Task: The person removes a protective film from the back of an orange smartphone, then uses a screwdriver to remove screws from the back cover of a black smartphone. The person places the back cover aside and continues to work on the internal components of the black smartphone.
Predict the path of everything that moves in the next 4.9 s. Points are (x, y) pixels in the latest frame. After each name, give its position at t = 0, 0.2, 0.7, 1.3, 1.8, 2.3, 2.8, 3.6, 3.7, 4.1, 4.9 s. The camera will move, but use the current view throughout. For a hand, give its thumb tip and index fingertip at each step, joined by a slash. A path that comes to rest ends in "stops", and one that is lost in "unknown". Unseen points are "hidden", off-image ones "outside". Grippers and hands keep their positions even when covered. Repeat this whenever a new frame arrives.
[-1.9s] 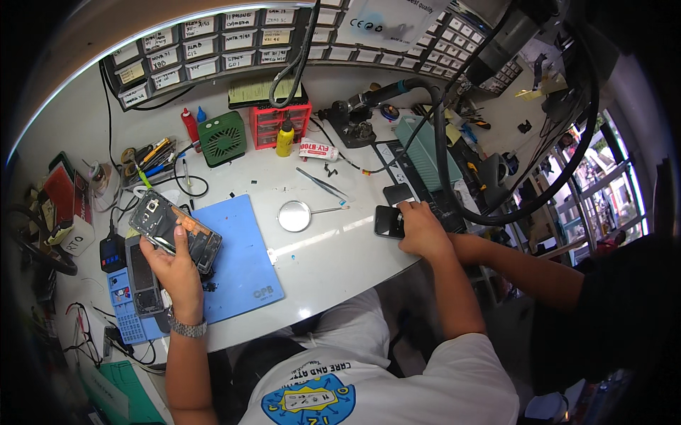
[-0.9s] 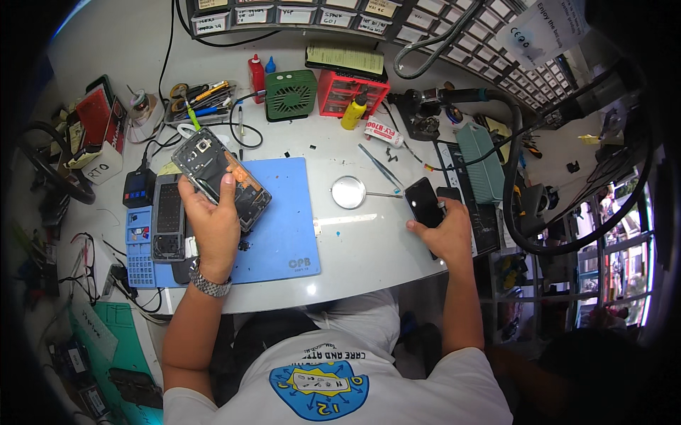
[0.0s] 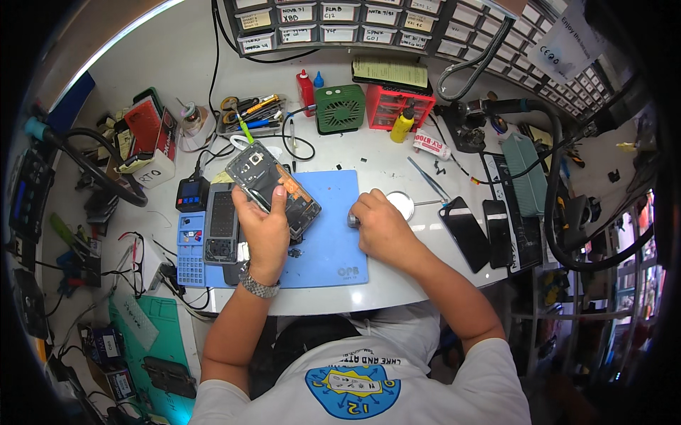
opened black smartphone with orange flex cable: (272, 191) (274, 190) (282, 184) (276, 188) (281, 188) (286, 184) (289, 182) (286, 184) stops
gray precision screwdriver: (354, 221) (366, 211) (320, 214) (403, 195) (351, 179) (375, 170) (364, 178) (348, 189) (338, 189) stops
small round silver dish: (399, 205) (399, 205) (399, 205) (392, 207) (334, 197) (341, 192) stops
left hand: (281, 187)/(256, 171) (282, 188)/(258, 172) (297, 194)/(271, 172) (285, 188)/(261, 173) (287, 183)/(270, 173) (303, 200)/(272, 173) stops
right hand: (365, 224)/(355, 217) (370, 218)/(363, 210) (330, 220)/(332, 210) (403, 203)/(407, 195) (346, 187)/(352, 186) (360, 173)/(383, 140) (346, 186)/(366, 151) (327, 200)/(338, 168) (333, 192)/(339, 165) (334, 193)/(338, 165) (333, 200)/(336, 163)

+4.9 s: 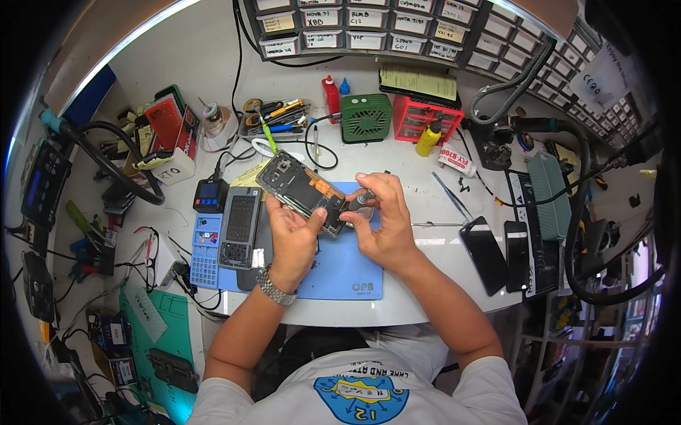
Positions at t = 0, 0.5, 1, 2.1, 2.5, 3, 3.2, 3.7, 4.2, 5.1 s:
gray precision screwdriver: (358, 202) (360, 202) (367, 196) (357, 205) (357, 202) (358, 205) (357, 202) (356, 204) (378, 190) (361, 195)
right hand: (353, 213)/(359, 177) (353, 212)/(361, 178) (355, 209)/(378, 167) (346, 220)/(354, 180) (348, 211)/(361, 176) (349, 213)/(357, 179) (358, 207)/(357, 177) (345, 213)/(357, 176) (364, 207)/(365, 169) (350, 218)/(351, 211)

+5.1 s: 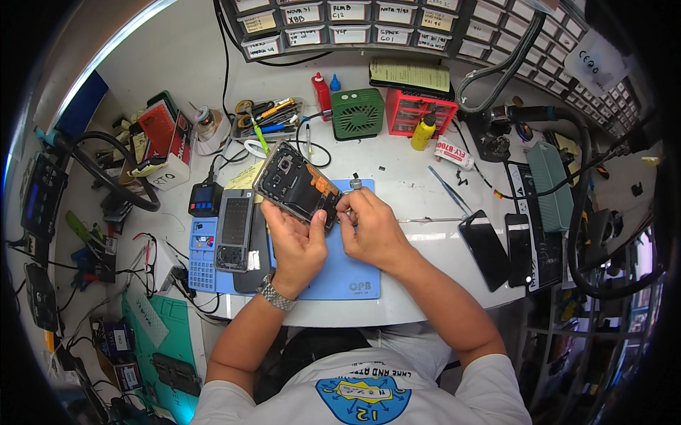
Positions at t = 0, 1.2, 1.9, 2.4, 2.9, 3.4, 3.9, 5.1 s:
gray precision screwdriver: (354, 192) (357, 200) (349, 209) (344, 215) (333, 223) (331, 223) (333, 218) (342, 211)
left hand: (322, 213)/(288, 184) (313, 202)/(280, 182) stops
right hand: (344, 217)/(345, 209) (341, 211)/(360, 169) (327, 220)/(352, 182) (317, 229)/(343, 194) (330, 226)/(324, 211) (325, 232)/(323, 213) (330, 226)/(326, 197) (332, 225)/(344, 180)

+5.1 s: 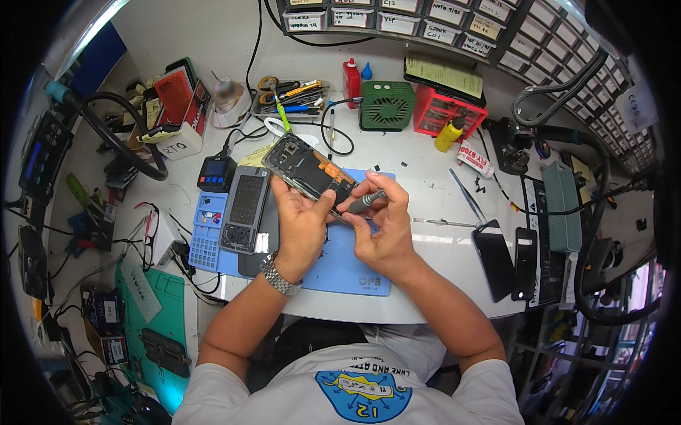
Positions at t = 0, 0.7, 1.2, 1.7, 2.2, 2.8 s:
gray precision screwdriver: (363, 202) (357, 190) (352, 187) (362, 189) (357, 193) (350, 199)
left hand: (332, 188)/(304, 168) (333, 189)/(294, 158) (342, 195)/(304, 159) (339, 192)/(299, 157) (337, 192)/(301, 164) (339, 194)/(304, 167)
right hand: (350, 215)/(370, 170) (348, 219)/(349, 209) (345, 216)/(353, 209) (353, 218)/(356, 209) (350, 215)/(350, 207) (346, 223)/(349, 217)

